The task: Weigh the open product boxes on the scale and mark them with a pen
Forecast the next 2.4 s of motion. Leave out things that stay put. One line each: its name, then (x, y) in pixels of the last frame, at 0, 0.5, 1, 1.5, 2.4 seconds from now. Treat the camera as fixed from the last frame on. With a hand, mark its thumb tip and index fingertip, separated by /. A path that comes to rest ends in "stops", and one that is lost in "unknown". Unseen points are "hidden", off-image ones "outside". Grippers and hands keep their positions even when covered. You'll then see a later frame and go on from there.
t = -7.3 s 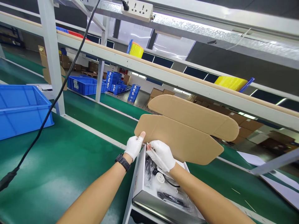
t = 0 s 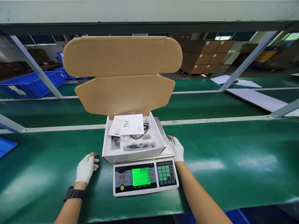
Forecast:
white pen: (172, 142) (193, 143) (155, 113) (120, 123) (121, 124)
left hand: (94, 152)/(97, 155) (91, 143)/(96, 146) (95, 126)/(103, 126) (97, 105)/(107, 110) (98, 105)/(107, 111)
right hand: (169, 139)/(167, 136) (180, 132)/(175, 133) (130, 111)/(133, 114) (108, 117)/(113, 119) (107, 116)/(113, 120)

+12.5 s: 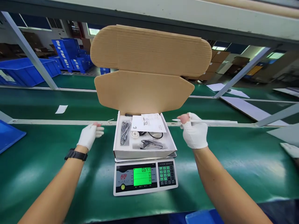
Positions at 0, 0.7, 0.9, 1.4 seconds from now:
white pen: (192, 121) (131, 115) (132, 119) (132, 120)
open white product box with brown lid: (146, 113) (148, 120) stops
left hand: (97, 121)/(100, 125) (109, 97)/(117, 103) (111, 98)/(117, 106) (110, 98)/(114, 110)
right hand: (182, 114)/(178, 119) (121, 110)/(124, 112) (120, 111)/(125, 114) (120, 111)/(125, 114)

